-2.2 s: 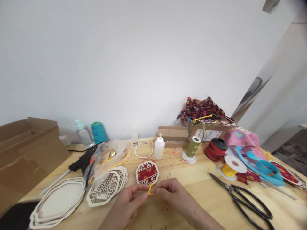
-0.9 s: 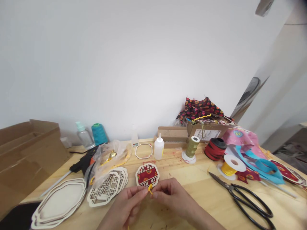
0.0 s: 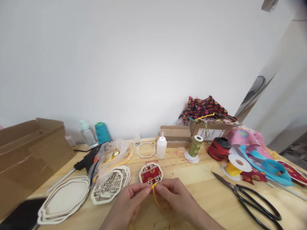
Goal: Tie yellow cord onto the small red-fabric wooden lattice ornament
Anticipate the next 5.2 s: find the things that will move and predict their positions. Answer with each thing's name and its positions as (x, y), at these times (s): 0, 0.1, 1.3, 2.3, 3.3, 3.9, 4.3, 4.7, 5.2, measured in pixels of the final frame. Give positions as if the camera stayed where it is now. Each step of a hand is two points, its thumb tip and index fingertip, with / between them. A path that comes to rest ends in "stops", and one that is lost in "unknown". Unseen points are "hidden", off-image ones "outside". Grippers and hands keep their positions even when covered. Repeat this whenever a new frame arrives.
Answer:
left hand: (151, 184)/(153, 188) (153, 186)/(154, 189) (155, 196)/(158, 200) (154, 187)/(157, 190) (154, 188)/(153, 184) (153, 186)/(152, 183) (152, 187)/(154, 179) (154, 187)/(156, 181) (157, 188)/(160, 194)
right hand: (158, 183)/(162, 201) (158, 182)/(161, 200) (153, 191)/(155, 196) (152, 193)/(149, 205) (156, 198)/(155, 202) (155, 191)/(153, 192) (154, 186)/(154, 189) (153, 191)/(153, 202) (155, 191)/(152, 198)

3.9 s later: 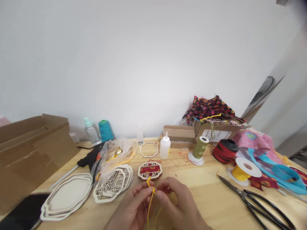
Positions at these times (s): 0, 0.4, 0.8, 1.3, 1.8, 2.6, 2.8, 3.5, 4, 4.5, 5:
small wooden lattice ornament with red fabric: (150, 171) (150, 171) (151, 172) (152, 175) (152, 175) (152, 176) (152, 176) (154, 184) stops
length of yellow cord: (152, 188) (154, 188) (155, 189) (157, 189) stops
left hand: (156, 187)/(155, 184) (155, 188)/(157, 180) (157, 189)/(160, 182) (160, 189)/(163, 196) (159, 189)/(159, 198) (157, 187)/(157, 193) (156, 189)/(157, 189) (156, 189)/(152, 207) (156, 187)/(155, 204) (157, 188)/(160, 191) (157, 193)/(155, 175)
right hand: (159, 192)/(156, 193) (158, 187)/(157, 190) (156, 192)/(156, 204) (158, 192)/(155, 200) (166, 196)/(162, 202) (165, 197)/(159, 202) (166, 195)/(161, 198) (158, 194)/(154, 194) (160, 194)/(155, 192) (162, 194)/(157, 193) (164, 191)/(160, 193)

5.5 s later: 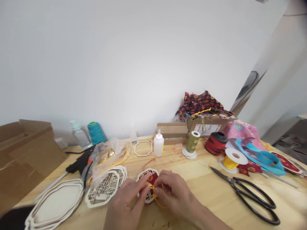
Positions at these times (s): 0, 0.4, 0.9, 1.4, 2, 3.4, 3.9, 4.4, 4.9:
length of yellow cord: (152, 188) (152, 187) (152, 187) (156, 192) (151, 188) (152, 185) (153, 189) stops
left hand: (150, 189)/(151, 174) (150, 188)/(145, 170) (152, 186)/(147, 169) (156, 190)/(153, 174) (148, 183)/(145, 170) (149, 184)/(150, 180) (154, 188)/(157, 191) (154, 187)/(157, 192) (156, 189)/(154, 199)
right hand: (158, 189)/(155, 192) (158, 185)/(154, 187) (159, 188)/(153, 190) (160, 194)/(159, 197) (183, 158)/(182, 165) (160, 175)/(158, 182) (158, 173)/(158, 180) (158, 175)/(158, 182) (159, 174)/(161, 182)

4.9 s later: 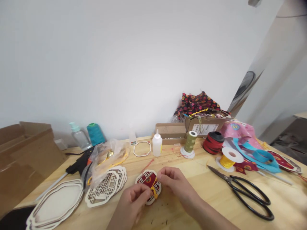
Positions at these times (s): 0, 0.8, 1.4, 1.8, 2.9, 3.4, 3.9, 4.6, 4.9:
left hand: (154, 188)/(152, 198) (156, 188)/(157, 198) (156, 185)/(161, 195) (156, 188)/(157, 199) (152, 183)/(157, 184) (151, 183)/(154, 186) (154, 186)/(157, 192) (153, 186)/(159, 186) (153, 186)/(158, 185)
right hand: (157, 173)/(159, 180) (156, 176)/(157, 181) (155, 178)/(157, 184) (156, 178)/(157, 180) (157, 176)/(161, 181) (169, 162)/(173, 168) (169, 162)/(170, 169) (153, 186)/(154, 188) (155, 184)/(152, 189)

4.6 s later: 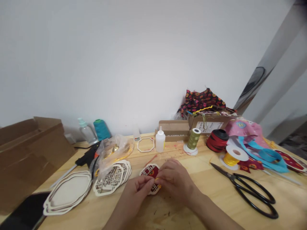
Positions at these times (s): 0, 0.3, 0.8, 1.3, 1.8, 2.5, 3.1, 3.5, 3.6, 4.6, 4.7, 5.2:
length of yellow cord: (156, 181) (156, 180) (158, 182) (154, 180) (154, 178) (154, 180) (151, 177) stops
left hand: (156, 179)/(161, 179) (155, 180)/(160, 179) (157, 179)/(162, 183) (153, 176)/(154, 183) (155, 178)/(156, 189) (153, 176)/(154, 184) (155, 179)/(158, 182) (156, 179)/(156, 186) (156, 180)/(157, 184) (153, 181)/(153, 176) (153, 180)/(152, 173) (154, 182)/(152, 173)
right hand: (155, 180)/(156, 181) (158, 178)/(155, 182) (160, 177)/(159, 186) (162, 172)/(159, 181) (154, 186)/(149, 177) (156, 183)/(149, 178) (157, 179)/(155, 180) (157, 180)/(154, 182) (157, 179)/(154, 180) (157, 178)/(153, 177) (158, 177)/(154, 173) (155, 180)/(151, 180)

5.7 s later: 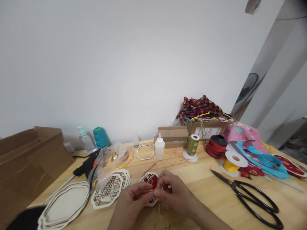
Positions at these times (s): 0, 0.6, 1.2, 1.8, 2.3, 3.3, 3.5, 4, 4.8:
left hand: (155, 194)/(154, 188) (151, 189)/(149, 184) (153, 190)/(155, 188) (156, 192)/(159, 187) (159, 195)/(161, 194) (156, 191)/(158, 190) (158, 193)/(160, 197) (154, 188)/(158, 194) (158, 197)/(163, 208)
right hand: (154, 192)/(159, 195) (178, 179)/(179, 194) (155, 188)/(153, 191) (159, 183)/(157, 190) (159, 182)/(156, 185) (155, 189)/(151, 191) (158, 181)/(155, 186) stops

